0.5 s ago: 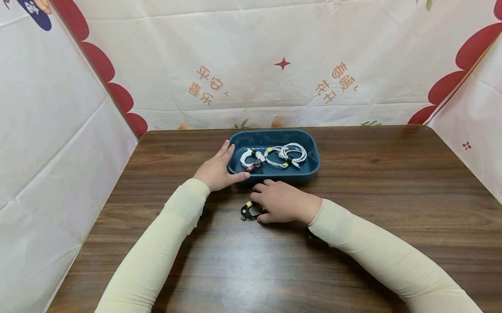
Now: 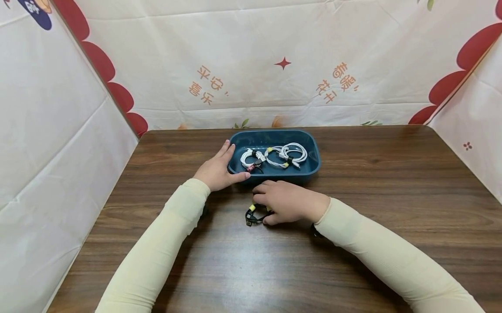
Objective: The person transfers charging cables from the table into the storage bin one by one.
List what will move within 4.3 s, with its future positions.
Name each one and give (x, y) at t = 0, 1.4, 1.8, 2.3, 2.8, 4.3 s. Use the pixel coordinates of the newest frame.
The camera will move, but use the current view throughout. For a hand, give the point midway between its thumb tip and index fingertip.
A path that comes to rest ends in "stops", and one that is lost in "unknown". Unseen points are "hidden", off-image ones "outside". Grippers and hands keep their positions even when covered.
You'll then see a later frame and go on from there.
coiled black charging cable with yellow ties: (258, 214) (271, 198) (279, 180) (281, 160) (277, 159) (271, 164)
right hand: (266, 212) (280, 198) (286, 179) (287, 164) (285, 163) (280, 170)

